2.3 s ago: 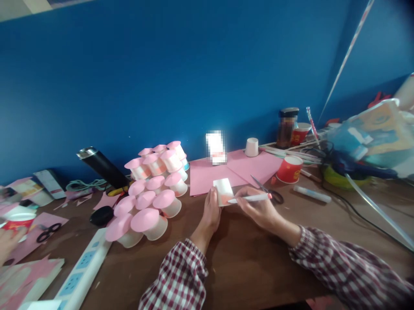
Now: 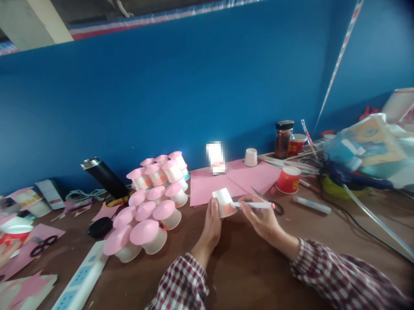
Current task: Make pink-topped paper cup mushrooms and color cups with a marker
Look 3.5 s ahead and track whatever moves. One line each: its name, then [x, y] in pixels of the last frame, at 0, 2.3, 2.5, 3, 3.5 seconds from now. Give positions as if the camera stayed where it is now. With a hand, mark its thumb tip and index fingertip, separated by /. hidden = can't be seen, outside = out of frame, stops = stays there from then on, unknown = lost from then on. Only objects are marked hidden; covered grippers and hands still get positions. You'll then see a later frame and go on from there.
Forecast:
left hand: [216, 205]/[213, 197] [212, 198]/[225, 196] unknown

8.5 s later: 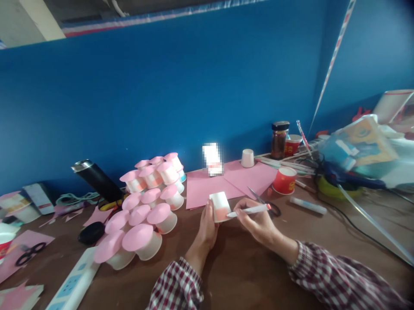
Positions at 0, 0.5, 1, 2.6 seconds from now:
right hand: [236, 209]/[236, 214] [235, 210]/[237, 217] [236, 209]/[236, 215] [236, 203]/[231, 197]

